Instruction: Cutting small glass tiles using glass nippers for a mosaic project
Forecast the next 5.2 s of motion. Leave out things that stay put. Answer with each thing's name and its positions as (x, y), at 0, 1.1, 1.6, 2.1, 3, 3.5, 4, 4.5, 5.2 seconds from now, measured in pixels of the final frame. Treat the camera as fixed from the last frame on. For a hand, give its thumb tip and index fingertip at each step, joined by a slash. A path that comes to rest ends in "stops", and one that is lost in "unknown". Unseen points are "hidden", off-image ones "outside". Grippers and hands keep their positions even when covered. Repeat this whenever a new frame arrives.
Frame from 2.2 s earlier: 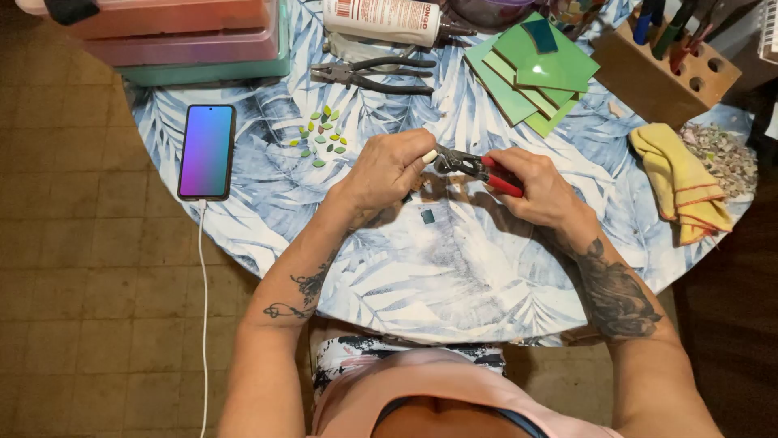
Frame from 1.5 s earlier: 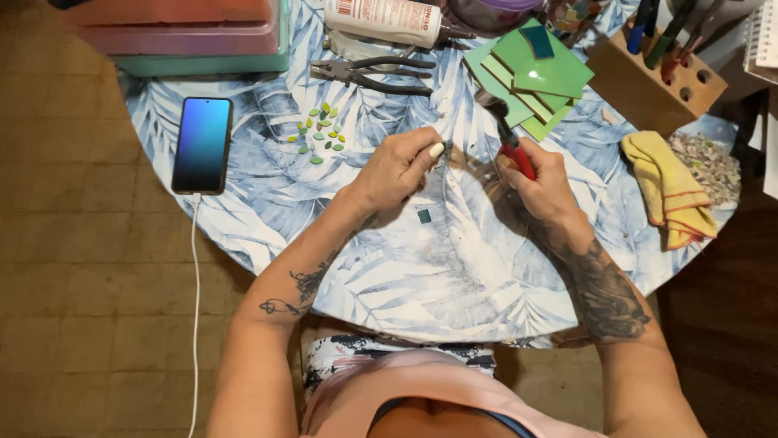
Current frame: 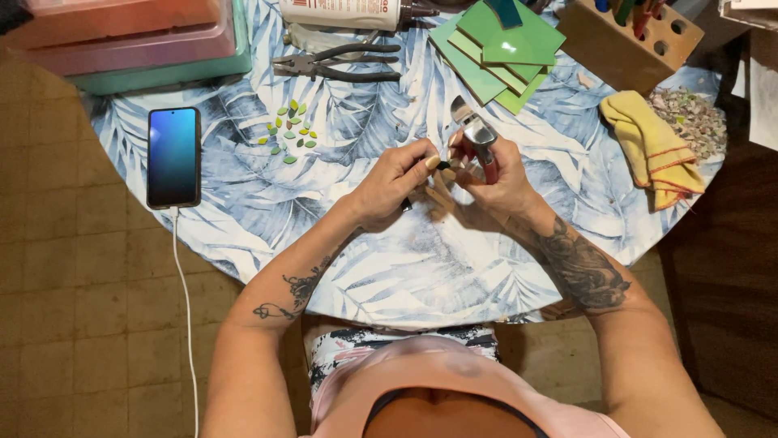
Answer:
red-handled glass nippers: (479, 139) (442, 143) (441, 150) stops
small dark teal glass piece: (442, 164) (388, 129) (387, 138) (383, 142) (387, 143) (395, 143) stops
left hand: (436, 158)/(438, 172) (377, 126)/(387, 122) (380, 132)/(385, 131) (377, 133)/(381, 136) (373, 128)/(383, 136) (384, 134)/(400, 131) (385, 134)/(402, 130) (384, 132)/(401, 126) (384, 133)/(399, 132)
right hand: (448, 171)/(452, 145) (463, 172)/(450, 140) (463, 180)/(449, 145) (464, 177)/(448, 148) (464, 179)/(448, 149) (466, 178)/(451, 148) (468, 172)/(457, 151) (463, 175)/(448, 144) (463, 176)/(448, 143)

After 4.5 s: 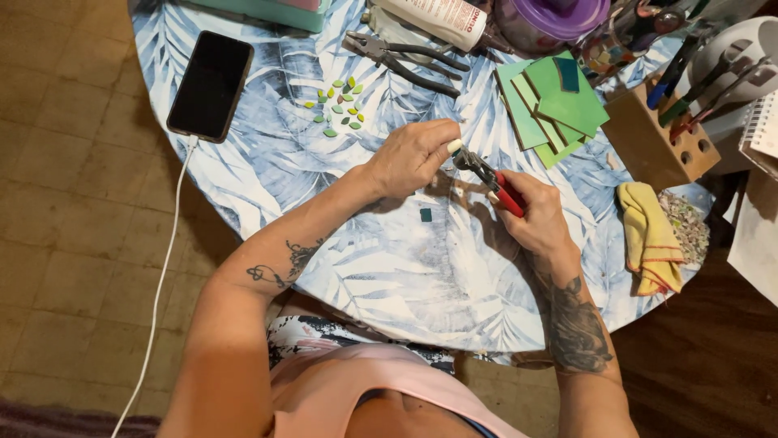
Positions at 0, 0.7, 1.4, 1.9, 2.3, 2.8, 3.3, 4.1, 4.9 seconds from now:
left hand: (450, 143)/(466, 143) (452, 144)/(464, 148) (460, 139)/(460, 149) (460, 145)/(459, 155) (458, 145)/(459, 157) (453, 145)/(464, 152) (454, 150)/(459, 153) (453, 147)/(458, 156) (467, 150)/(461, 159)

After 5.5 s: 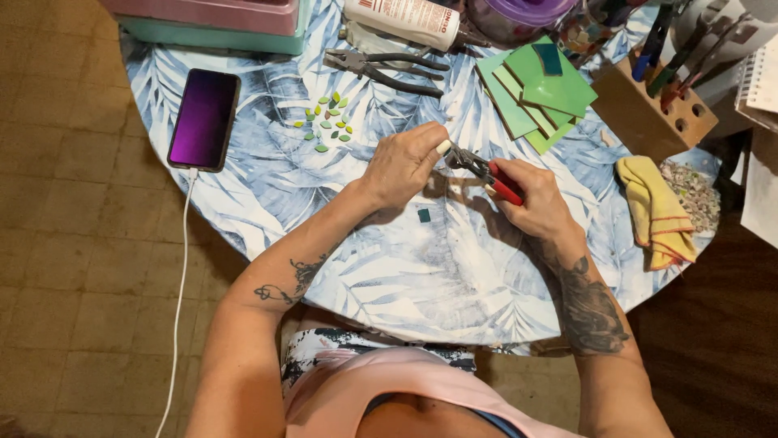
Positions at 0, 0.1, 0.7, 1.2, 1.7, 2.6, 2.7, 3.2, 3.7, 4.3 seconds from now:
red-handled glass nippers: (484, 172) (483, 171) (485, 170) (485, 173) (486, 172) (487, 175) (487, 177) (489, 171) (493, 166) (494, 159)
small dark teal glass piece: (447, 152) (447, 151) (451, 153) (452, 155) (451, 153) (449, 162) (449, 161) (449, 150) (431, 123) (422, 105)
left hand: (443, 145)/(443, 153) (442, 144)/(443, 154) (447, 145)/(439, 155) (448, 147)/(444, 157) (446, 146)/(443, 155) (444, 156)/(450, 158) (444, 158)/(450, 160) (443, 148)/(447, 153) (431, 137)/(428, 130) (416, 105)/(427, 101)
right hand: (495, 200)/(489, 167) (494, 200)/(490, 165) (497, 198)/(492, 169) (495, 197)/(493, 169) (497, 199)/(493, 174) (501, 204)/(493, 169) (501, 205)/(493, 170) (501, 199)/(496, 168) (502, 194)/(501, 163) (503, 192)/(505, 158)

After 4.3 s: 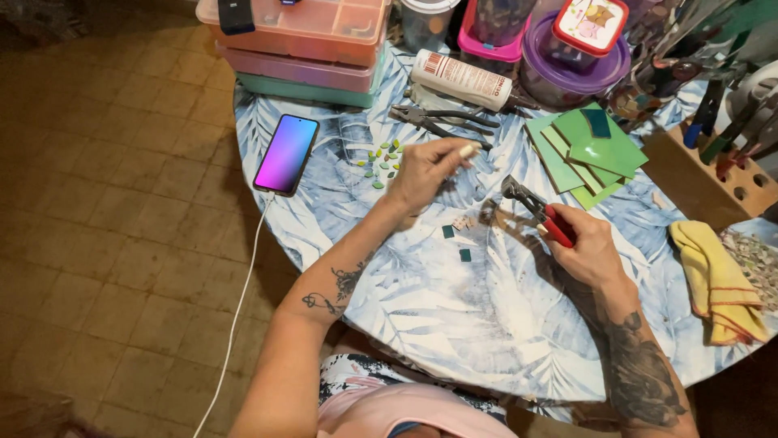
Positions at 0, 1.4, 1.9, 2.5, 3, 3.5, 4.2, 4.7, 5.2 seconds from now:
red-handled glass nippers: (537, 208) (579, 183) (575, 187) (571, 188) (569, 191) (565, 195) (551, 222) (532, 210) (525, 210)
small dark teal glass piece: (472, 153) (441, 129) (437, 128) (426, 120) (427, 125) (478, 163) (530, 229) (490, 187) (491, 181)
left hand: (467, 152)/(477, 150) (449, 141)/(451, 116) (446, 141)/(447, 117) (431, 130)/(435, 110) (436, 131)/(435, 118) (474, 164)/(480, 164) (524, 225)/(526, 236) (485, 186)/(485, 194) (488, 181)/(489, 188)
right hand: (544, 239)/(548, 208) (562, 211)/(553, 197) (557, 216)/(551, 198) (553, 221)/(547, 203) (550, 222)/(545, 204) (538, 225)/(547, 207) (533, 238)/(550, 215) (536, 239)/(541, 210) (533, 246)/(531, 209)

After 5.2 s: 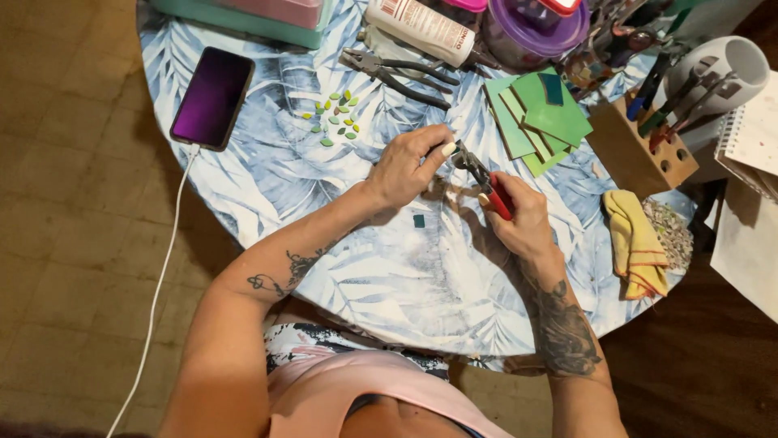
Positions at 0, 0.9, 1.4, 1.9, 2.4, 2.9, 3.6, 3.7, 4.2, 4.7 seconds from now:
red-handled glass nippers: (483, 178) (482, 181) (481, 180) (480, 180) (479, 180) (479, 181) (483, 181) (490, 176) (511, 166) (521, 165)
left hand: (452, 145)/(452, 152) (449, 147)/(450, 158) (447, 145)/(450, 154) (447, 148)/(448, 157) (448, 149)/(446, 158) (448, 149)/(446, 160) (449, 152)/(450, 156) (448, 145)/(451, 147) (315, 110)/(315, 104) (326, 102)/(322, 94)
right hand: (488, 214)/(489, 177) (486, 212)/(488, 189) (478, 202)/(484, 179) (481, 207)/(486, 176) (483, 211)/(486, 178) (484, 212)/(485, 179) (486, 210)/(489, 179) (487, 201)/(495, 173) (502, 195)/(505, 177) (510, 198)/(515, 166)

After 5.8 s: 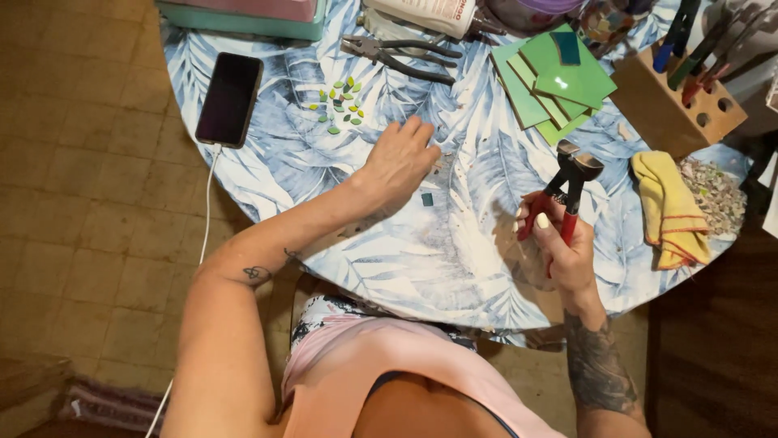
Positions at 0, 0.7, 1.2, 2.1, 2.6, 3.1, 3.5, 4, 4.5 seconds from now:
red-handled glass nippers: (564, 192) (496, 117) (490, 124) (490, 148) (492, 167) stops
small dark teal glass square: hidden (441, 90) (445, 93) (452, 129) (456, 148) stops
left hand: (420, 166)/(428, 158) (435, 94)/(440, 75) (439, 93)/(444, 80) (446, 121)/(444, 121) (447, 144)/(456, 142) (447, 144)/(456, 146) (447, 144)/(450, 150) (448, 144)/(452, 149) (447, 138)/(446, 146)
right hand: (536, 221)/(524, 201) (501, 149)/(494, 125) (505, 155)/(500, 124) (507, 181)/(501, 145) (504, 191)/(503, 159) (499, 188)/(501, 163) (501, 191)/(500, 161) (505, 183)/(507, 167) (500, 186)/(504, 159)

